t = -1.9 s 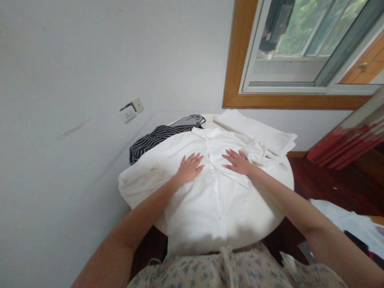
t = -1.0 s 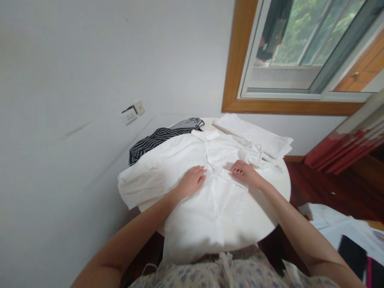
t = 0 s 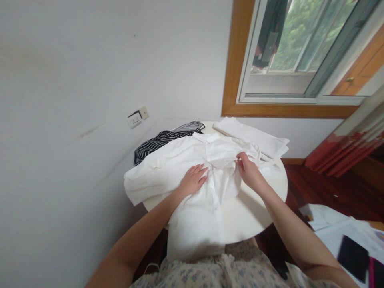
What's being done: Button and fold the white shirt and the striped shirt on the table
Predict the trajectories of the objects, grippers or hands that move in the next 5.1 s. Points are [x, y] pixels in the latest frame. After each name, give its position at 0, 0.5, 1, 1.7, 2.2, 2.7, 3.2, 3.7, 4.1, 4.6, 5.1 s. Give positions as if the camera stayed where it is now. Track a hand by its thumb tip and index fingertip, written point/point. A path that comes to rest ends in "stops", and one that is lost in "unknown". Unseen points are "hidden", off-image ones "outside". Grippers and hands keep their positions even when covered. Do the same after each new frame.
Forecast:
left hand: [206, 177]/[208, 169] [206, 177]/[208, 168] [206, 178]/[207, 168] [204, 177]/[206, 170] [213, 181]/[208, 183] [213, 181]/[208, 184] [212, 179]/[208, 183] [213, 181]/[209, 183] [212, 179]/[209, 183] stops
right hand: [237, 162]/[235, 159] [249, 169]/[245, 169] [247, 194]/[242, 194] [209, 217]/[206, 223] [217, 212]/[214, 216] [244, 168]/[242, 175] [234, 167]/[233, 163] [241, 179]/[237, 177] [220, 174]/[218, 176] [212, 187]/[219, 188] [219, 184]/[219, 187]

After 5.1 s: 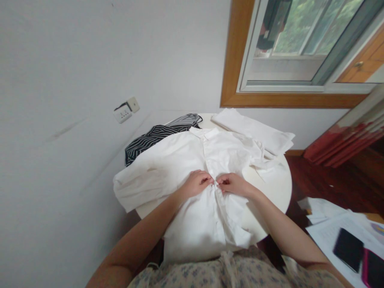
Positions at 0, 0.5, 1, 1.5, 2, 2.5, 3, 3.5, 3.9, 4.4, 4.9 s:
left hand: [212, 181]/[211, 184] [214, 189]/[212, 186] [217, 189]/[213, 188] [218, 189]/[215, 186] [216, 187]/[214, 189] [215, 187]/[213, 189] [214, 188]/[214, 188] [216, 189]/[214, 189] [216, 189]/[214, 189] [212, 189]/[211, 189] [213, 185]/[210, 189]

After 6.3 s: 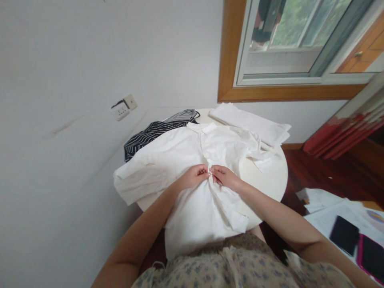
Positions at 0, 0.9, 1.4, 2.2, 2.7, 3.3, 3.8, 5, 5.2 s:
white button-up shirt: [206, 166] [206, 166] [204, 168] [204, 164] [202, 164] [201, 165] [206, 163] [206, 174] [207, 177]
left hand: [212, 174]/[208, 177] [211, 172]/[208, 176] [206, 162]/[203, 164] [202, 155]/[202, 153] [197, 155]/[195, 152] [195, 172]/[190, 172] [181, 159]/[173, 160] [184, 180]/[176, 177] [180, 187]/[172, 182]
right hand: [210, 169]/[213, 178] [212, 171]/[208, 174] [232, 156]/[237, 153] [234, 135]/[231, 130] [239, 138]/[238, 131] [235, 148]/[232, 148] [252, 139]/[252, 140] [261, 175]/[265, 182] [258, 190]/[266, 196]

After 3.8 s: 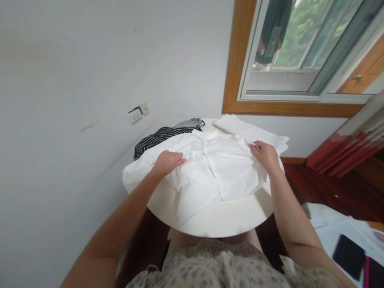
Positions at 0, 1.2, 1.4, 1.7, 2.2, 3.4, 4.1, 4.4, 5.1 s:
white button-up shirt: [208, 166] [207, 175] [208, 178] [208, 184] [206, 181] [209, 171] [208, 168] stops
left hand: [185, 160]/[178, 161] [187, 178]/[180, 176] [183, 185]/[176, 179] [166, 190]/[159, 185] [199, 182]/[201, 174] [204, 165]/[207, 161] [201, 164]/[202, 163] [202, 163]/[202, 162] [203, 173]/[198, 177]
right hand: [251, 146]/[251, 147] [258, 179]/[261, 186] [255, 194]/[262, 201] [252, 167]/[256, 168] unknown

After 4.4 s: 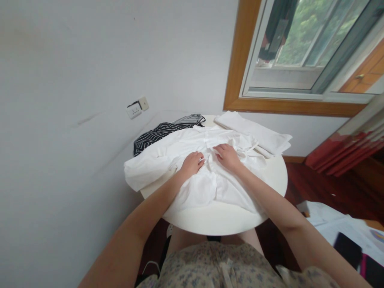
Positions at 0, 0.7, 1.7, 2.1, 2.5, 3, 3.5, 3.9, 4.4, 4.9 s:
left hand: [204, 160]/[203, 160] [204, 170]/[200, 175] [215, 167]/[212, 174] [213, 170]/[212, 175] [215, 171]/[211, 177] [215, 173]/[212, 179] [212, 175]/[213, 179] [213, 174]/[214, 177] stops
right hand: [217, 156]/[214, 150] [219, 174]/[221, 175] [221, 177]/[221, 175] [224, 170]/[226, 175] [219, 174]/[221, 177] [218, 174]/[219, 178] [219, 178]/[216, 181] [216, 179]/[221, 182] [219, 179]/[220, 181] [221, 175]/[220, 178]

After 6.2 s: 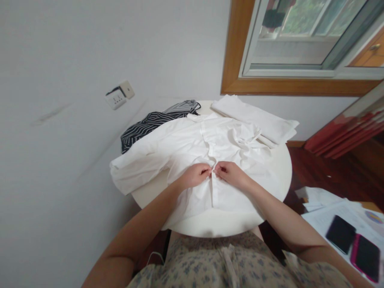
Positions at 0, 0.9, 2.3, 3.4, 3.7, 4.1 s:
left hand: [210, 172]/[209, 178] [214, 173]/[210, 178] [200, 176]/[205, 163] [214, 212]/[209, 214] [209, 217]/[202, 214] [212, 210]/[212, 203]
right hand: [216, 172]/[216, 175] [216, 170]/[217, 175] [225, 168]/[220, 156] [208, 148]/[209, 148] [206, 143]/[208, 142] [220, 150]/[220, 150]

